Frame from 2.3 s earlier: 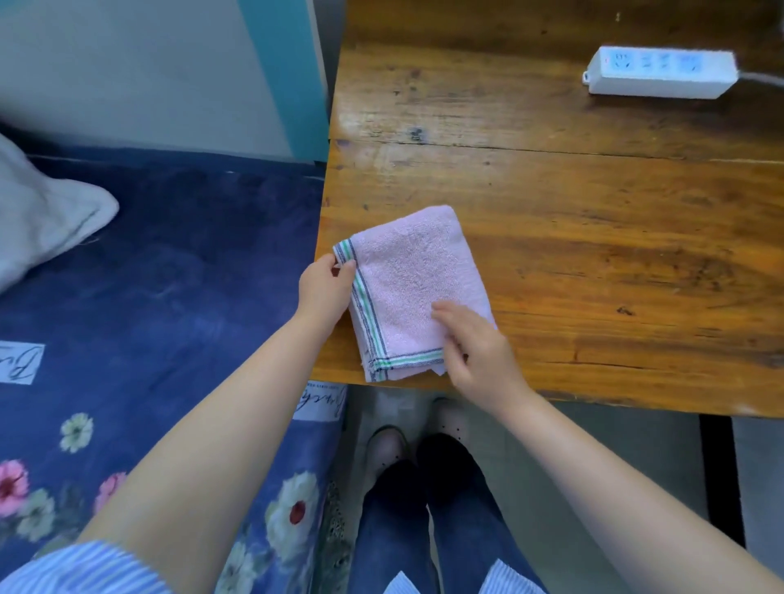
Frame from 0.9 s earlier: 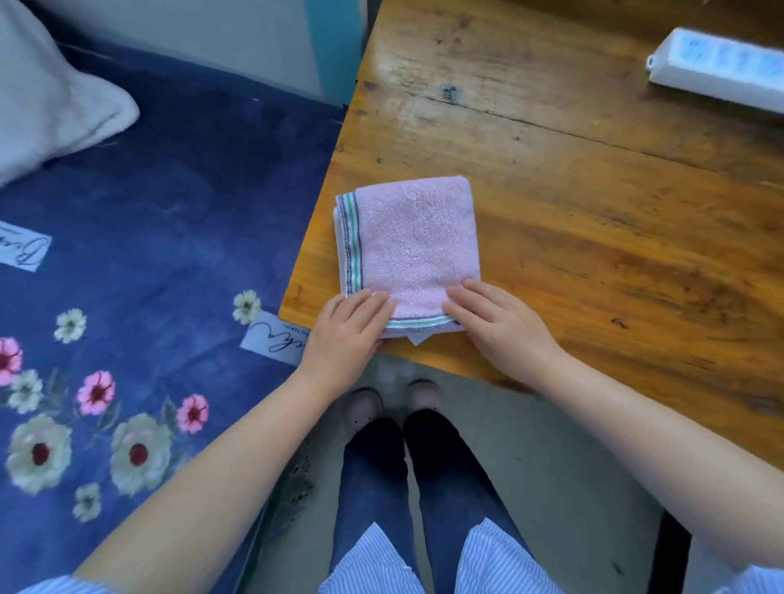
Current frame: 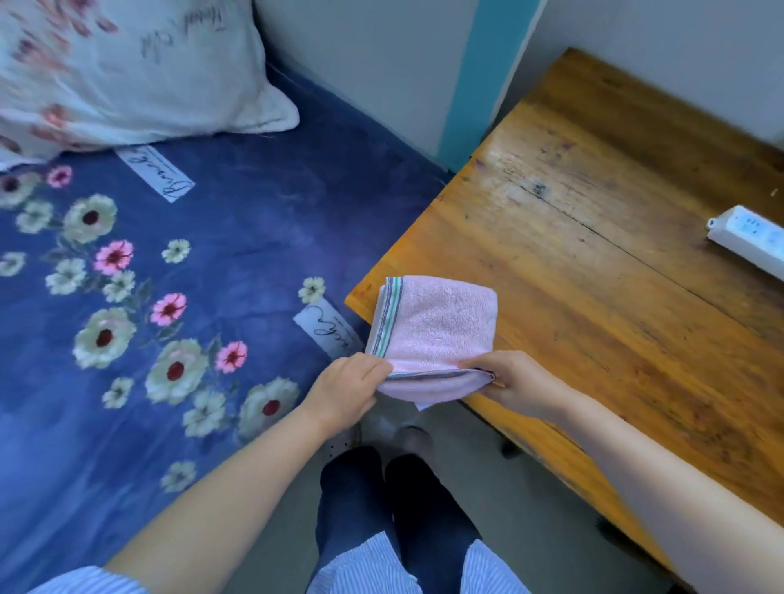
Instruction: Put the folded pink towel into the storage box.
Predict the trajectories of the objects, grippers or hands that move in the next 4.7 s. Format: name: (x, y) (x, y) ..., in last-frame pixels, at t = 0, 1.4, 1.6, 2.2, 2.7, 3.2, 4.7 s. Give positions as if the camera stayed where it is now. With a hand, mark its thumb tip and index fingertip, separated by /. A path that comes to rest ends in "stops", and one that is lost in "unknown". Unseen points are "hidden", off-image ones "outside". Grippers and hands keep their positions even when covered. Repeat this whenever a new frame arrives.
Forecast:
pink towel with striped border: (435, 337) outside outside outside outside outside outside
left hand: (354, 423)/(388, 380) outside outside outside outside outside outside
right hand: (475, 383)/(452, 370) outside outside outside outside outside outside

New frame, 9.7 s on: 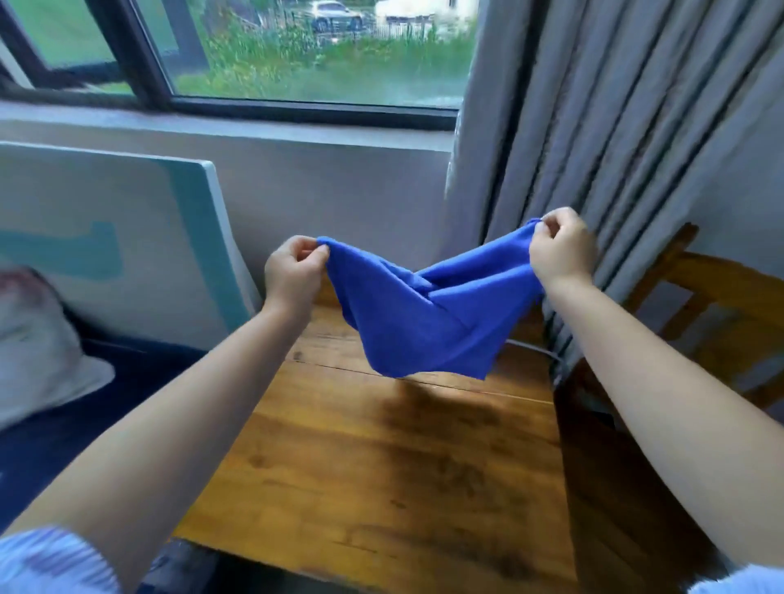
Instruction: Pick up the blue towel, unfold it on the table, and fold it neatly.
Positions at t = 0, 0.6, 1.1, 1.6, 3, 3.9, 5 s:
blue towel with white tag: (429, 316) (336, 314) (328, 320) (335, 431) (340, 448) (342, 455) (335, 363)
left hand: (321, 250)/(328, 252) (229, 236)/(232, 232) (239, 336)/(234, 342) (230, 538)/(225, 538) (298, 355)/(298, 356) (258, 376)/(251, 382) (235, 299)/(238, 304)
right hand: (548, 223)/(541, 222) (417, 200)/(412, 203) (405, 296)/(403, 297) (430, 481)/(436, 496) (405, 355)/(396, 358) (393, 350)/(390, 356) (403, 276)/(401, 272)

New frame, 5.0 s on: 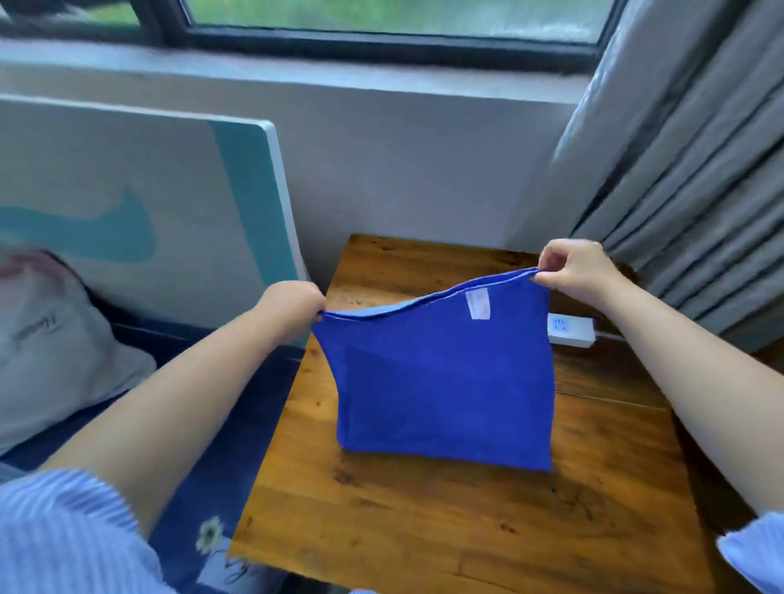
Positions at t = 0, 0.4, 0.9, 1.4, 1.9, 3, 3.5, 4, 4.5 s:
blue towel with white tag: (443, 380) (460, 272) (450, 297) (414, 220) (406, 364) (404, 435) (408, 427) (414, 429) (415, 427)
left hand: (321, 305)/(320, 308) (320, 203)/(317, 207) (312, 199)/(309, 204) (269, 175)/(270, 178) (299, 412)/(301, 413) (340, 405)/(333, 410) (316, 351)/(319, 361) (334, 353)/(334, 351) (333, 339)/(339, 345)
right hand: (535, 277)/(537, 274) (609, 213)/(602, 214) (589, 209)/(576, 204) (548, 169)/(543, 172) (516, 423)/(517, 428) (442, 409)/(449, 411) (420, 356)/(416, 344) stops

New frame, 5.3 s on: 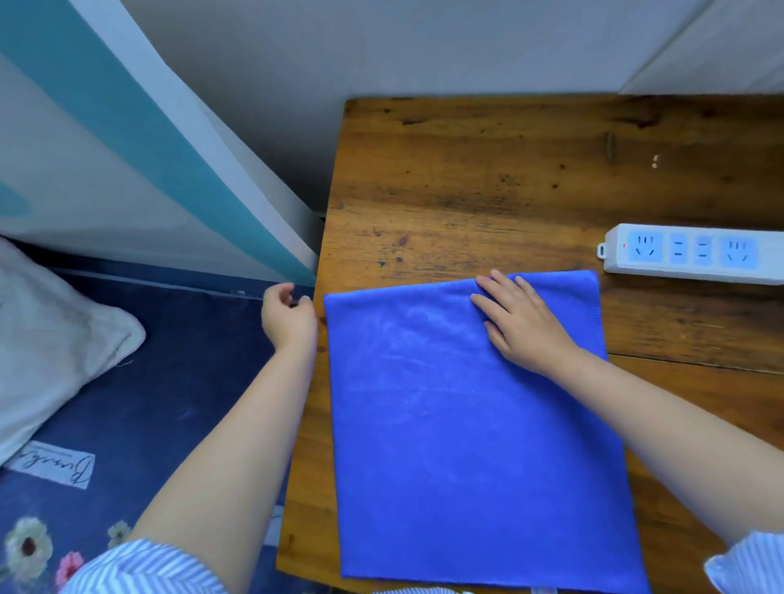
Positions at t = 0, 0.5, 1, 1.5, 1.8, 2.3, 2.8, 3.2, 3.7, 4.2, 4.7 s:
blue towel with white tag: (475, 429) (475, 429) (475, 433) (478, 486) (479, 492) (480, 472) (476, 469) (476, 469) (476, 469) (476, 469) (486, 494)
left hand: (301, 299)/(292, 285) (378, 309)/(366, 276) (329, 316)/(327, 314) (311, 490)/(313, 483) (317, 563)/(320, 561) outside/(335, 590) (405, 497)/(407, 455) (388, 450)/(372, 408) (448, 473)/(440, 427) (577, 431)/(579, 395) (597, 452)/(623, 440)
right hand: (490, 321)/(477, 296) (527, 304)/(527, 265) (597, 292)/(588, 289) (680, 493)/(664, 480) (690, 589)/(676, 587) outside (533, 514)/(515, 467) (503, 443)/(502, 400) (633, 520)/(680, 482) (620, 572)/(632, 572) outside

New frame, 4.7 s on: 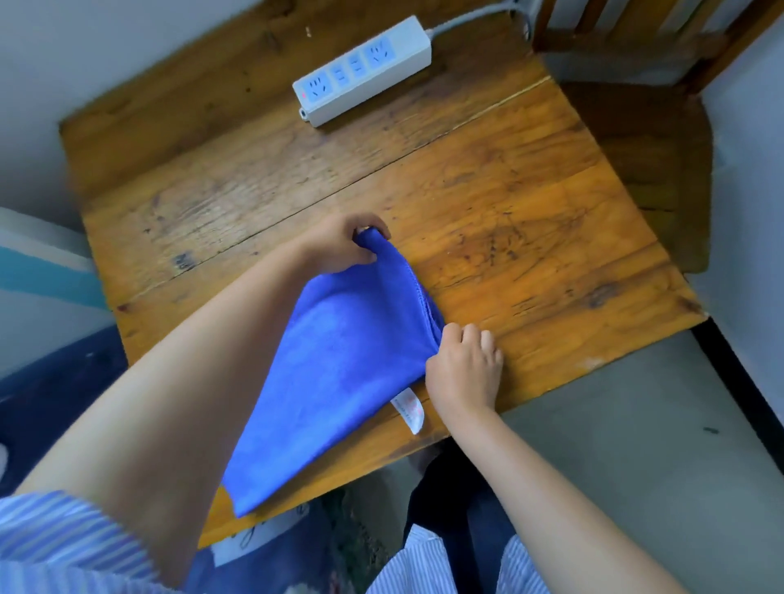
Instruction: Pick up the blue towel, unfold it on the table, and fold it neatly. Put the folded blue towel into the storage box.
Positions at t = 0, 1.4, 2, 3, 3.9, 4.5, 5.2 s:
blue towel with white tag: (337, 361) (332, 346) (326, 354) (317, 348) (304, 418) outside outside
left hand: (366, 255)/(386, 236) (209, 368)/(227, 363) (285, 411)/(287, 405) (418, 441)/(376, 415) (322, 531)/(328, 508) outside unknown
right hand: (450, 379)/(445, 364) (375, 423)/(373, 427) (438, 416)/(425, 406) (417, 346)/(392, 350) (365, 392)/(329, 397) outside unknown

